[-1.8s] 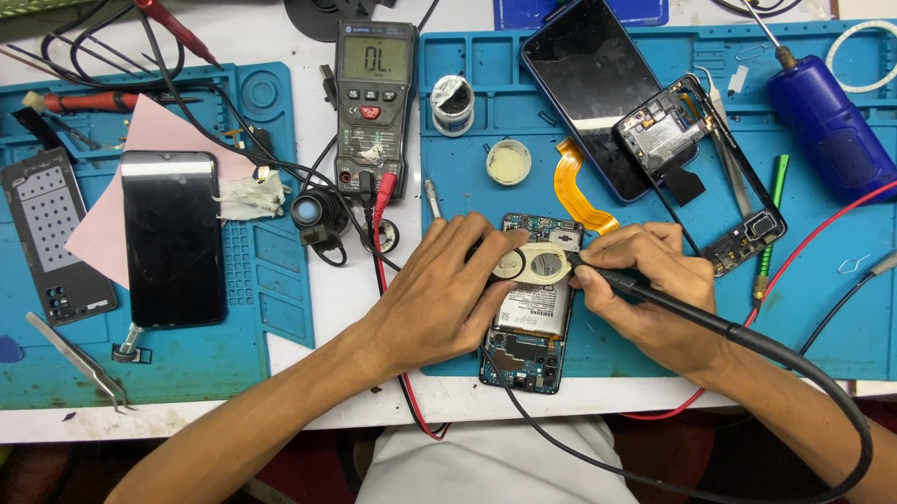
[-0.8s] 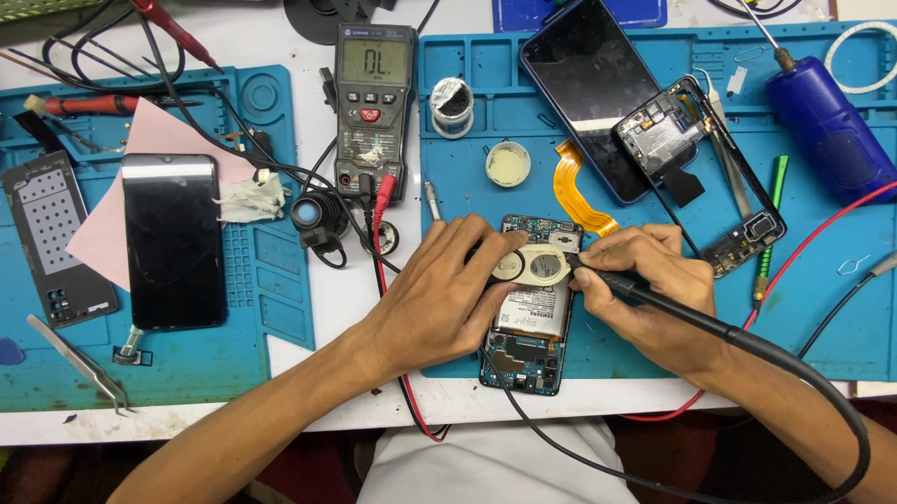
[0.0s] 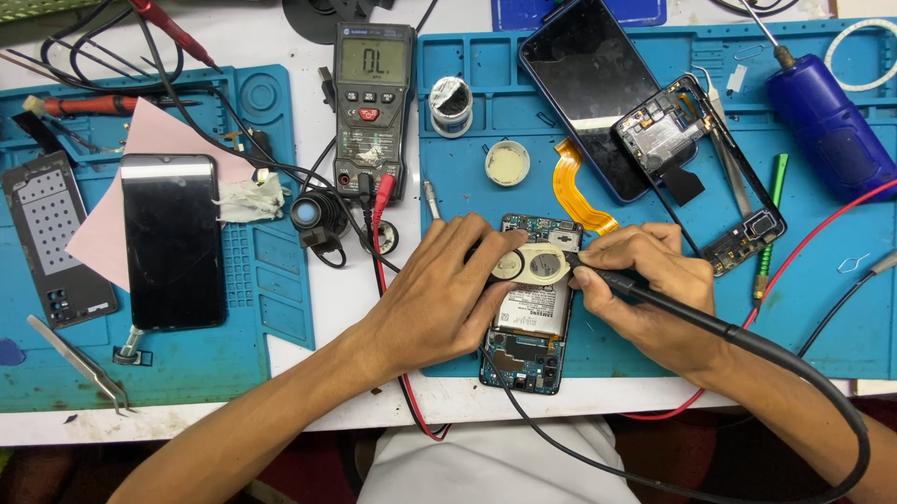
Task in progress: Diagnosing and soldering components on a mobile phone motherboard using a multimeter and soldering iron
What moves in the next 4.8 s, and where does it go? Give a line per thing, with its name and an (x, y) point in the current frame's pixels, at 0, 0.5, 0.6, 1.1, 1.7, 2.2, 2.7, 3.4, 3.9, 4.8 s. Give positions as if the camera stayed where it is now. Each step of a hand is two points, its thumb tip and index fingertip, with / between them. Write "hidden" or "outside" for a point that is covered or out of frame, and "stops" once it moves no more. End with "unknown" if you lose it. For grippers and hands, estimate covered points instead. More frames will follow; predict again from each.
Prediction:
cream and black folding magnifier: (521, 266) (520, 264) (520, 263) (518, 259) (512, 264) (512, 285) (493, 276) (497, 299) (503, 296) (501, 279)
black corded soldering iron: (653, 298) (652, 298) (662, 299) (724, 266) (706, 346) (663, 325) (658, 328) (627, 324) (630, 307) (632, 285)
left hand: (512, 283)/(523, 239) (512, 283)/(523, 239) (512, 281)/(523, 239) (516, 276)/(519, 231) (515, 285)/(514, 240) (510, 304)/(524, 261) (480, 294)/(498, 257) (551, 312)/(558, 299) (535, 306)/(525, 291) (480, 278)/(506, 234)
right hand: (577, 274)/(595, 274) (578, 275)/(595, 274) (592, 271)/(612, 280) (686, 224)/(674, 219) (631, 338)/(685, 353) (587, 324)/(651, 327) (578, 327)/(643, 329) (543, 326)/(608, 325) (550, 301)/(614, 311) (560, 259)/(617, 271)

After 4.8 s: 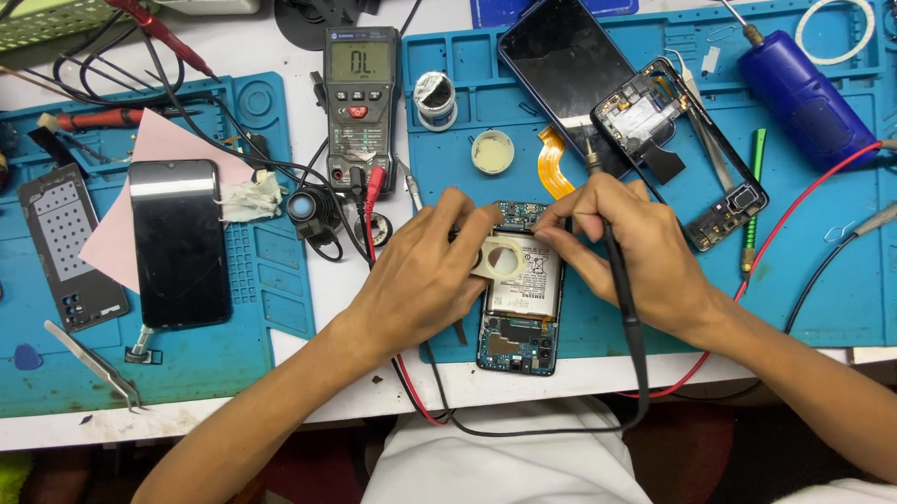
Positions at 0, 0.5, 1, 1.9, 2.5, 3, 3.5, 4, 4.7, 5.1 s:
cream and black folding magnifier: (491, 259) (484, 290) (491, 294) (492, 289) (498, 285) (501, 283) (505, 275) (509, 275) (507, 263) (502, 264)
black corded soldering iron: (614, 255) (591, 253) (588, 255) (598, 273) (673, 225) (670, 234) (668, 226) (643, 234) (612, 273) (646, 262)
left hand: (471, 260)/(493, 214) (458, 294)/(504, 247) (457, 304)/(516, 251) (465, 297)/(521, 235) (470, 288)/(518, 238) (477, 289)/(519, 234) (479, 285)/(510, 235) (483, 281)/(515, 243) (500, 287)/(515, 243) (489, 285)/(519, 241)
right hand: (545, 236)/(599, 241) (531, 236)/(577, 249) (527, 235)/(571, 248) (569, 246)/(590, 270) (612, 193)/(650, 219) (623, 209)/(628, 221) (625, 201)/(613, 209) (580, 232)/(604, 228) (535, 287)/(594, 270) (577, 246)/(625, 259)

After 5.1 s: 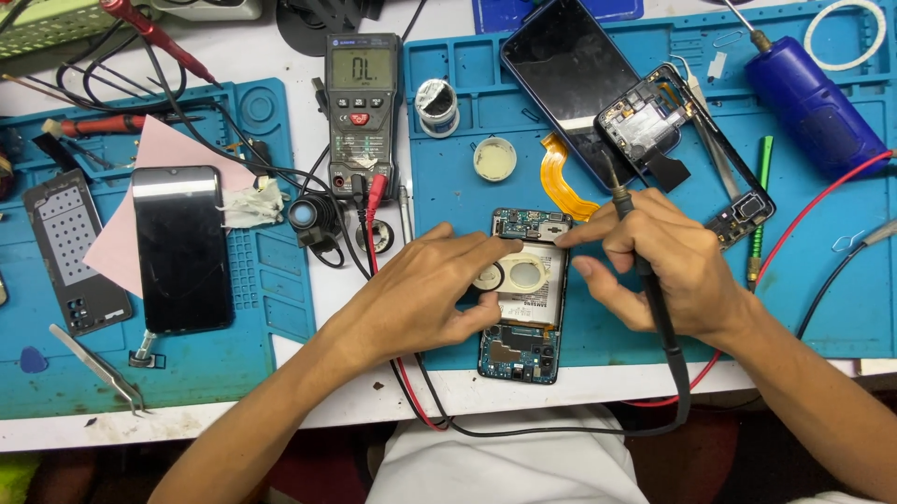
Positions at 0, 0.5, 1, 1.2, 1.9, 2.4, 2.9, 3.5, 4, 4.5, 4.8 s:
cream and black folding magnifier: (503, 274) (507, 264) (511, 263) (511, 262) (508, 259) (501, 258) (469, 219) (397, 172) (345, 148) stops
black corded soldering iron: (648, 276) (655, 263) (658, 260) (657, 256) (652, 257) (655, 252) (706, 241) (711, 238) (718, 231) (702, 238) (696, 237)
left hand: (490, 296)/(520, 252) (507, 281)/(513, 259) (510, 282)/(512, 254) (508, 282)/(509, 254) (508, 281)/(504, 255) (506, 280)/(498, 268) (491, 236)/(495, 222) (416, 179)/(392, 121) (528, 268)/(514, 244) (552, 285)/(544, 292) (572, 315)/(568, 312)
right hand: (578, 258)/(626, 272) (583, 255)/(628, 260) (592, 247)/(630, 254) (606, 237)/(618, 242) (605, 244)/(609, 242) (609, 235)/(614, 238) (690, 207)/(661, 205) (691, 216)/(648, 212) (703, 206)/(649, 212) (671, 222)/(646, 231) (657, 234)/(652, 240)

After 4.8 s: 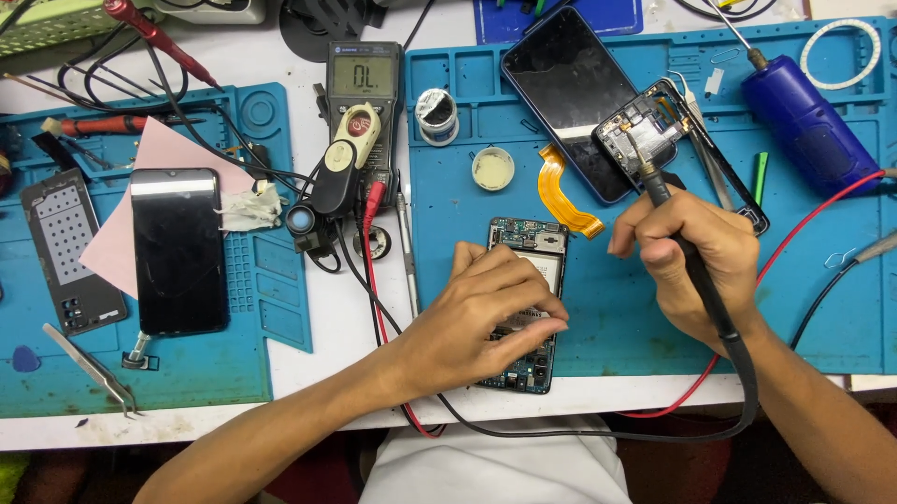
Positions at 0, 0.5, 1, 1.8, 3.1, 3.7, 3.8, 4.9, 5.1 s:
black corded soldering iron: (688, 253) (642, 292) (638, 278) (629, 259) (619, 271) (640, 275) (634, 270) (633, 301) (632, 302)
left hand: (565, 328)/(560, 324) (546, 294)/(535, 298) (542, 291)/(533, 291) (533, 279)/(523, 266) (506, 275)/(495, 280) (509, 268)/(492, 277) (507, 267)/(490, 275) (509, 264)/(496, 270) (508, 262)/(498, 267)
right hand: (650, 250)/(645, 255) (554, 309)/(620, 296) (563, 275)/(622, 283) (551, 262)/(608, 259) (545, 257)/(601, 270) (619, 256)/(633, 227) (601, 252)/(612, 218) (579, 280)/(596, 269) (577, 280)/(595, 269)

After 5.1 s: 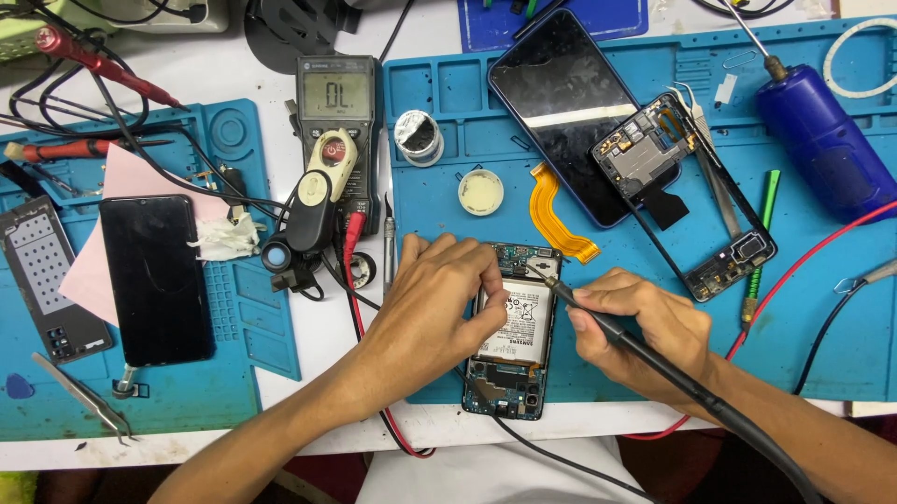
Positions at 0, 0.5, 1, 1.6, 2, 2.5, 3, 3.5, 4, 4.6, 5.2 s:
left hand: (500, 296)/(488, 303) (502, 296)/(486, 303) (504, 293)/(490, 301) (503, 296)/(488, 303) (505, 296)/(488, 303) (506, 301)/(489, 294) (501, 300)/(509, 285) stops
right hand: (572, 315)/(591, 304) (564, 327)/(576, 312) (560, 321)/(570, 309) (556, 321)/(565, 311) (556, 321)/(565, 311) (560, 320)/(567, 309) (585, 306)/(603, 296) (571, 315)/(586, 304) (563, 320)/(573, 309) stops

